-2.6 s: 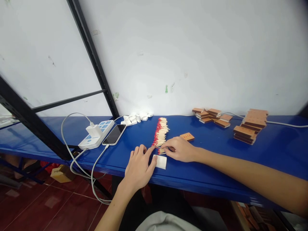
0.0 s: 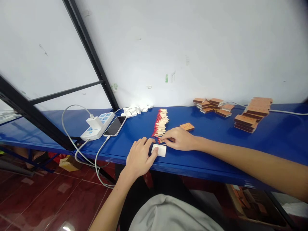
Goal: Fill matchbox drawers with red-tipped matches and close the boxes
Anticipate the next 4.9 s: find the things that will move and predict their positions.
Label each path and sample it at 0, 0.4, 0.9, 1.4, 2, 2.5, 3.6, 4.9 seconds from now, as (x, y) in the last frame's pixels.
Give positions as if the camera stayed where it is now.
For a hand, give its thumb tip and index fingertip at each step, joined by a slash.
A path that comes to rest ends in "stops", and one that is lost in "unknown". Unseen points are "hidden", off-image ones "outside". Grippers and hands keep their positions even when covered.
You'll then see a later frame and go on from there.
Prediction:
white matchbox drawer: (159, 150) (159, 151) (159, 152) (159, 154) (159, 154) (159, 151) (164, 145) (165, 145)
small bunch of red-tipped matches: (162, 141) (162, 140) (162, 141) (162, 140) (161, 141) (161, 142) (170, 139) (171, 130)
left hand: (156, 147)/(155, 144) (157, 150)/(156, 146) (159, 155)/(156, 150) (159, 158)/(156, 153) (158, 160)/(156, 153) (159, 156)/(156, 150) (165, 151)/(163, 145) (166, 152)/(164, 144)
right hand: (166, 141)/(163, 145) (165, 141)/(162, 144) (166, 142)/(161, 144) (166, 140)/(166, 141) (165, 142)/(168, 144) (169, 141)/(171, 144) (178, 140)/(176, 142) (177, 136)/(180, 135)

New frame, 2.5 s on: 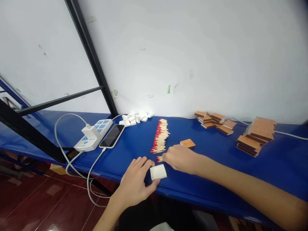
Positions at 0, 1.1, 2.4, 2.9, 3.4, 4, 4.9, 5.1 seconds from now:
white matchbox drawer: (158, 172) (164, 165) (165, 165) (165, 165) (165, 165) (166, 166) (162, 164) (162, 164)
small bunch of red-tipped matches: (161, 158) (170, 157) (172, 149) (165, 164) (166, 165) (164, 166) stops
left hand: (158, 179)/(155, 170) (164, 173)/(162, 165) (165, 174)/(163, 164) (166, 172)/(162, 165) (165, 172)/(162, 164) (166, 171)/(160, 166) (165, 171)/(162, 164) (163, 170)/(162, 163)
right hand: (169, 159)/(171, 163) (179, 160)/(177, 161) (179, 158)/(181, 158) (170, 168)/(175, 170) (172, 163)/(168, 169) (167, 163)/(161, 167) (170, 185)/(183, 183) (173, 180)/(181, 184)

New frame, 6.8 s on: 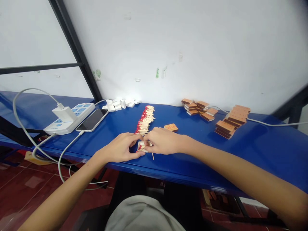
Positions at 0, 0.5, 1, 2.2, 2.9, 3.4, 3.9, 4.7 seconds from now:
white matchbox drawer: (144, 146) (145, 147) (144, 147) (137, 154) (139, 153) (142, 144) (137, 143) (136, 145)
small bunch of red-tipped matches: (143, 148) (144, 148) (144, 148) hidden (139, 153) (142, 146) (137, 144) (135, 147)
single red-tipped match: (153, 156) (153, 156) (155, 152) (139, 150) hidden hidden hidden hidden
left hand: (144, 153)/(142, 146) (144, 154)/(141, 146) (141, 154)/(141, 142) (135, 146)/(138, 152) (136, 143)/(138, 148) (138, 141)/(139, 143) (131, 134)/(134, 135) (91, 123)/(96, 117)
right hand: (147, 149)/(151, 150) (156, 141)/(156, 140) (155, 150)/(160, 150) (140, 156)/(144, 158) (138, 153)/(141, 150) (141, 151)/(139, 145) (141, 146)/(136, 145) (142, 148)/(134, 146)

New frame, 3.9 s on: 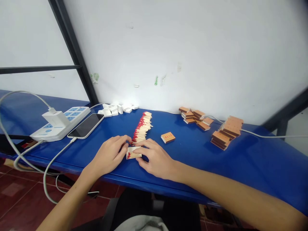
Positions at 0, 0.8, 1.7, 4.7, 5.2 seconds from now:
small bunch of red-tipped matches: (134, 155) (131, 160) stops
left hand: (128, 143)/(131, 144) (85, 129)/(91, 122) (85, 128)/(91, 122) (128, 198)/(122, 197) (130, 162)/(131, 151)
right hand: (138, 157)/(133, 155) (138, 159)/(130, 157) (139, 159)/(128, 159) (141, 160)/(130, 148) (141, 160)/(130, 155)

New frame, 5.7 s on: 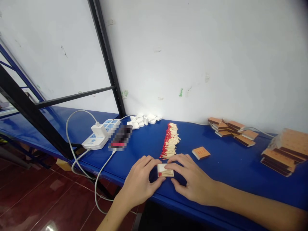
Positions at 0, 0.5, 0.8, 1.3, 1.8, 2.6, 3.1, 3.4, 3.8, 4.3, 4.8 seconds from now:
white matchbox drawer: (166, 171) (166, 173) (167, 175) stops
left hand: (163, 176)/(163, 165) (164, 179)/(164, 169) (165, 183)/(165, 171) (162, 183)/(165, 171) (162, 184)/(167, 164) (162, 182)/(167, 164) (164, 182)/(167, 180) (165, 185)/(168, 170) (167, 183)/(167, 159) stops
right hand: (175, 178)/(165, 171) (171, 172)/(168, 159) (171, 173)/(167, 160) (171, 174)/(166, 162) (171, 173)/(165, 160) (176, 164)/(166, 158) (175, 166)/(166, 160) stops

